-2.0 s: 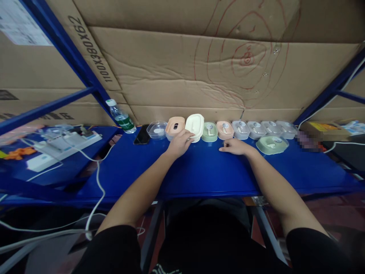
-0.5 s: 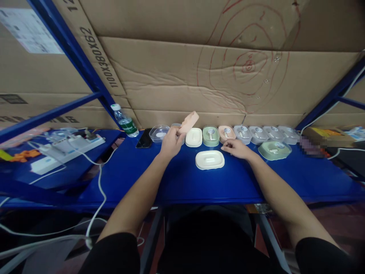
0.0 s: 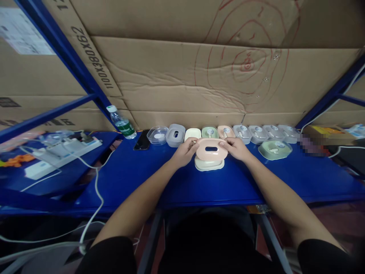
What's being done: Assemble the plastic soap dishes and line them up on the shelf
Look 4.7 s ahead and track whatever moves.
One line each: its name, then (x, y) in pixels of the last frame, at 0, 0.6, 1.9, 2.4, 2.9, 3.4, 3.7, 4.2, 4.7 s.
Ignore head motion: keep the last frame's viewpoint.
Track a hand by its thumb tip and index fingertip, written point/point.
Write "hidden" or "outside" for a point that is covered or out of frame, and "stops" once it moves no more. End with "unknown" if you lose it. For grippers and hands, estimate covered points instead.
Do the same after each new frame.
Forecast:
pink soap dish body: (211, 149) (210, 159) stops
clear lid with sticker: (157, 135) (157, 135) (159, 134) (159, 133) (161, 133) (160, 134) (153, 123) (197, 135) (209, 149)
right hand: (219, 143)/(227, 149) (215, 148)/(224, 156) (216, 152)/(227, 156) (216, 152)/(226, 156) (216, 152)/(227, 156) (216, 152)/(226, 156) (216, 152)/(226, 155) (216, 152)/(221, 151) (218, 145)/(223, 149)

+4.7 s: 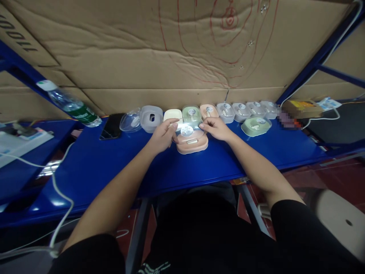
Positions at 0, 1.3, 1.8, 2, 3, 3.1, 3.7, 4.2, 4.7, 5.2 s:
pink soap dish body: (192, 143) (193, 145) (193, 143) (192, 144) (192, 140) (191, 140) (190, 141) (190, 141) (190, 141) (207, 137)
clear lid with sticker: (188, 132) (192, 139) (192, 137) (191, 138) (191, 136) (190, 136) (189, 136) (190, 137) (190, 137) (207, 133)
left hand: (178, 122)/(180, 121) (186, 136)/(184, 138) (185, 136)/(183, 132) (185, 135)/(181, 134) (189, 150)/(184, 127) (189, 150)/(184, 127) (186, 152)/(185, 128) (186, 152)/(184, 128) (185, 153)/(184, 128) (193, 155)/(194, 133)
right hand: (199, 126)/(205, 130) (198, 130)/(209, 139) (200, 132)/(208, 139) (199, 133)/(208, 139) (199, 132)/(197, 132) (199, 131)/(198, 134) (197, 129)/(199, 133) (197, 129)/(198, 132) (197, 131)/(203, 135) (207, 123)/(211, 121)

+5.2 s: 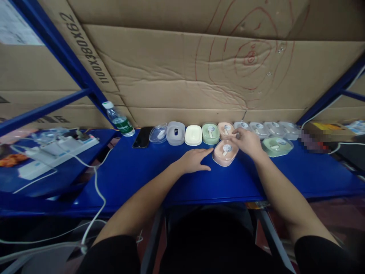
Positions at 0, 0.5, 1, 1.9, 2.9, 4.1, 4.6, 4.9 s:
pink soap dish body: (225, 153) (252, 148) (269, 148) stops
clear lid with sticker: (226, 149) (251, 145) (270, 144) stops
cream soap dish tray: (193, 135) (193, 135) (193, 135) (194, 136) (208, 165) stops
grey soap dish body: (176, 133) (176, 133) (176, 133) (176, 133) (175, 130) (211, 146) (209, 161) (209, 160)
green soap dish with lid: (277, 146) (277, 146) (294, 147) stops
left hand: (212, 170)/(213, 149) (205, 165)/(207, 151) (204, 162)/(204, 149) (193, 150)/(196, 145) (187, 148)/(184, 139) (199, 140)/(200, 136) (198, 155)/(197, 157) (197, 150)/(194, 146)
right hand: (226, 140)/(230, 138) (218, 148)/(220, 144) (243, 131)/(246, 135) (220, 146)/(220, 146) (220, 147)/(220, 147) (222, 139)/(225, 147) (212, 153)/(225, 158) (213, 154)/(226, 157)

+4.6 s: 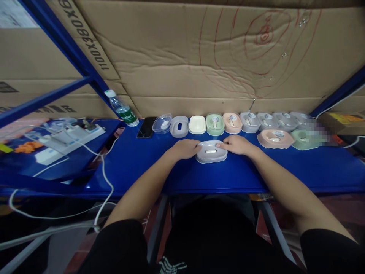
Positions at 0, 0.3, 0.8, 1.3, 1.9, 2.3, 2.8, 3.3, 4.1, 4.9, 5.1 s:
clear lid with sticker: (163, 123) (163, 123) (163, 122) (170, 109) (213, 139) (212, 144) (212, 147) (214, 147) (214, 148) (214, 143) (214, 142)
left hand: (201, 145)/(200, 148) (200, 141)/(196, 137) (167, 132)/(165, 130) (170, 116)/(164, 117) (202, 132)/(204, 131) (204, 135)/(205, 141) (207, 142)/(202, 147) (208, 142)/(204, 146) (208, 143)/(205, 144) (210, 150)/(207, 137) (208, 145)/(206, 134)
right hand: (216, 144)/(229, 150) (216, 145)/(229, 148) (218, 145)/(229, 148) (218, 145)/(227, 148) (222, 133)/(229, 141) (221, 140)/(229, 148) (218, 144)/(231, 151) (220, 141)/(232, 151) (219, 143)/(228, 146) (218, 141)/(217, 133) (216, 146)/(212, 137)

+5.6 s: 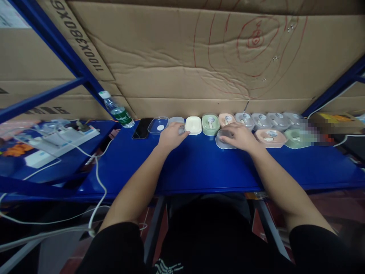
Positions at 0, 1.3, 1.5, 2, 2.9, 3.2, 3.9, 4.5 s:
grey soap dish body: (227, 140) (244, 138) stops
clear lid with sticker: (227, 136) (245, 135) stops
cream soap dish tray: (193, 125) (192, 145) (199, 148) (201, 148) (199, 152) (199, 152) (199, 152) hidden
grey soap dish body: (176, 123) (176, 123) (176, 123) (174, 125) (187, 122) (201, 136) (201, 143) (200, 146)
left hand: (189, 132)/(185, 126) (198, 143)/(196, 141) (205, 148)/(196, 152) (193, 134)/(191, 133) (178, 120)/(177, 121) (190, 122)/(190, 129) (198, 137)/(199, 133) (194, 158)/(198, 141)
right hand: (220, 138)/(220, 133) (218, 141)/(218, 138) (210, 150)/(206, 141) (211, 156)/(212, 151) (210, 150)/(206, 133) (209, 148)/(210, 121) (206, 157)/(202, 132) (203, 160)/(200, 137)

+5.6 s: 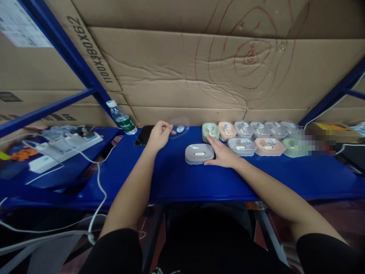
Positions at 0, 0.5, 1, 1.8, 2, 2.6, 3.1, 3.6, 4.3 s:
clear lid with sticker: (179, 128) (198, 144) (202, 149) (203, 146) (202, 144) (202, 138) stops
left hand: (173, 126)/(170, 129) (193, 140)/(193, 139) (199, 150)/(196, 141) (201, 163)/(197, 140) stops
right hand: (204, 165)/(205, 134) (206, 159)/(205, 135) (207, 163)/(203, 141) (207, 159)/(205, 139) (208, 159)/(205, 138) (207, 162)/(205, 139) (208, 161)/(205, 141) (208, 162)/(205, 140) (209, 159)/(206, 140)

